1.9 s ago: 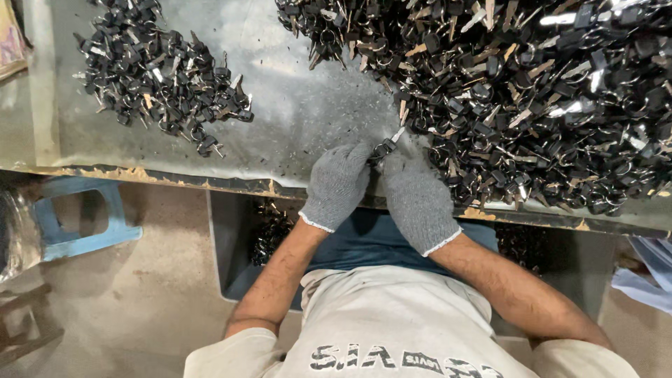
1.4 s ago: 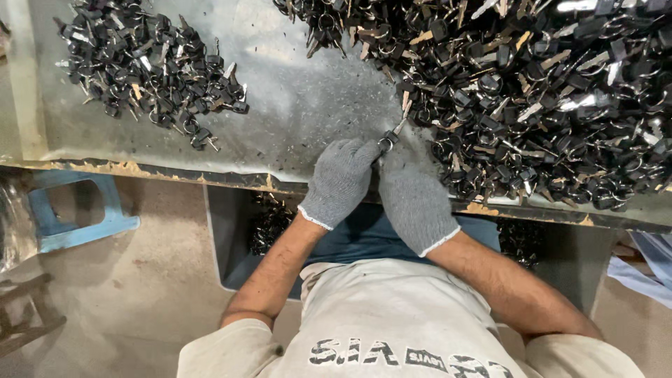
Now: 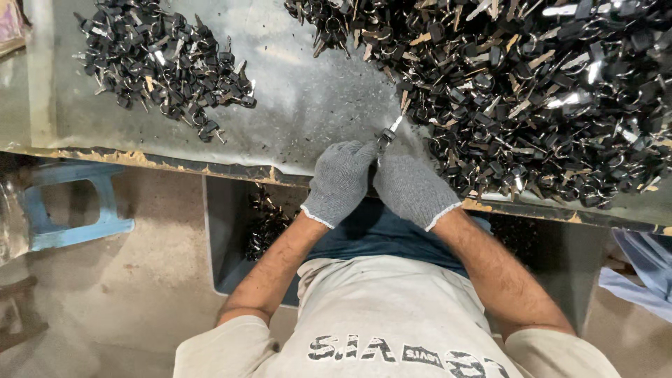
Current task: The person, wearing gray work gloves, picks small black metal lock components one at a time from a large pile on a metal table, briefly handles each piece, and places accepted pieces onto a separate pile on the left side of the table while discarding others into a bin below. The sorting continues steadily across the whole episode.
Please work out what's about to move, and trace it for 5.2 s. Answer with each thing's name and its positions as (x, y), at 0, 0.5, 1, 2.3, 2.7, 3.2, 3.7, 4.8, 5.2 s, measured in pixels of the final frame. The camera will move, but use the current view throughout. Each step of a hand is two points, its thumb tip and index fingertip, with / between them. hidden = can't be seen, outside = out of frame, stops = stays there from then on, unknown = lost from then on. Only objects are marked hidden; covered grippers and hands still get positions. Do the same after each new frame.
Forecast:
black-headed keys on a ring: (384, 140) (372, 143) (224, 10) stops
black-headed keys on a ring: hidden hidden hidden (377, 144) (380, 138) (377, 155) (376, 166) (384, 143) (321, 112)
left hand: (365, 160)/(374, 144) (350, 147)/(349, 134) (369, 136)/(373, 110) (363, 155)/(367, 141) (361, 159)/(373, 137) (369, 166)/(363, 159) (377, 162)/(389, 147) (370, 164)/(365, 154) (327, 123)/(319, 109)
right hand: (382, 177)/(391, 172) (385, 169)/(392, 120) (387, 184)/(395, 123) (389, 166)/(396, 156) (382, 168)/(386, 148) (391, 178)/(398, 171) (373, 202)/(383, 185) (388, 177)/(393, 161) (391, 178)/(400, 138)

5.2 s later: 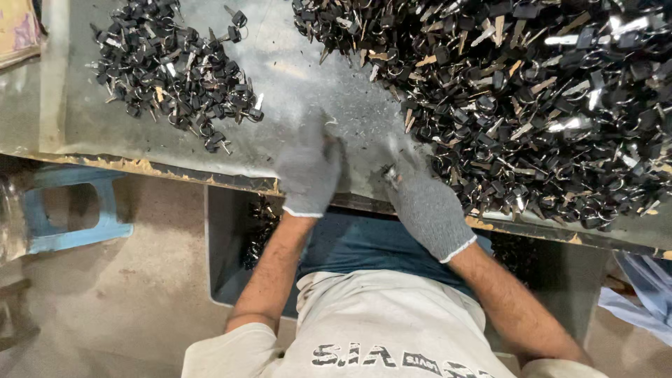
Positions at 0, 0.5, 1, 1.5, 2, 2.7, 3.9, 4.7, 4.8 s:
black-headed keys on a ring: (327, 126) (246, 47) stops
left hand: (331, 137)/(324, 122) (368, 133)/(380, 113) (370, 176)/(372, 156) (371, 174)/(375, 159) (391, 159)/(386, 127) (371, 178)/(368, 158) (368, 179)/(372, 163) (369, 176)/(371, 144) (370, 178)/(372, 150)
right hand: (393, 192)/(403, 153) (390, 198)/(402, 153) (391, 189)/(398, 152) (399, 177)/(409, 162) (394, 190)/(398, 149) (388, 183)/(392, 135) (384, 183)/(393, 129) (400, 188)/(405, 157) (392, 190)/(398, 152)

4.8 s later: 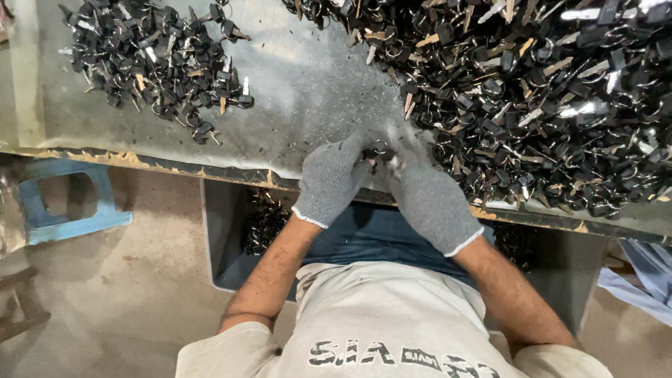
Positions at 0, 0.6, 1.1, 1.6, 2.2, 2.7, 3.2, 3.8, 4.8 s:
black-headed keys on a ring: (378, 153) (378, 147) (380, 155) (383, 157) (218, 12) stops
black-headed keys on a ring: (410, 94) (410, 94) (410, 94) (410, 94) (409, 87) (383, 139) (378, 148) (381, 151) (382, 141)
left hand: (367, 166)/(370, 137) (365, 167)/(377, 143) (370, 169)/(364, 163) (371, 173)/(365, 169) (404, 91)/(400, 73) (372, 159)/(370, 134) (370, 162)/(366, 144) (375, 153)/(383, 133) (370, 158)/(366, 144)
right hand: (390, 178)/(397, 138) (389, 175)/(396, 168) (397, 187)/(403, 161) (398, 173)/(408, 163) (389, 179)/(402, 132) (395, 176)/(394, 146) (392, 172)/(399, 137) (373, 197)/(382, 170) (393, 177)/(398, 149)

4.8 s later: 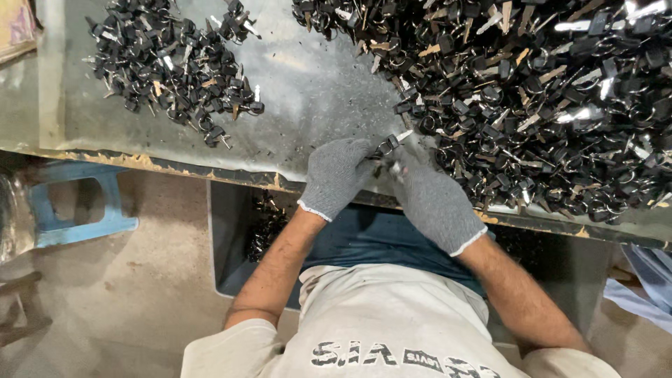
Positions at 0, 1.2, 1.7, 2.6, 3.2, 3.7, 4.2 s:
black-headed keys on a ring: (386, 147) (380, 147) (385, 150) (388, 153) (218, 143) stops
black-headed keys on a ring: (406, 102) (406, 102) (406, 102) (406, 102) (393, 144) (388, 152) (397, 151)
left hand: (374, 164)/(370, 150) (369, 170)/(371, 155) (369, 175)/(381, 154) (369, 166)/(370, 147) (381, 156)/(378, 127) (376, 177)/(372, 163) (379, 154)/(386, 143)
right hand: (397, 182)/(401, 155) (393, 176)/(402, 145) (390, 173)/(404, 150) (394, 174)/(404, 161) (401, 183)/(407, 161) (394, 176)/(406, 165) (408, 192)/(424, 152)

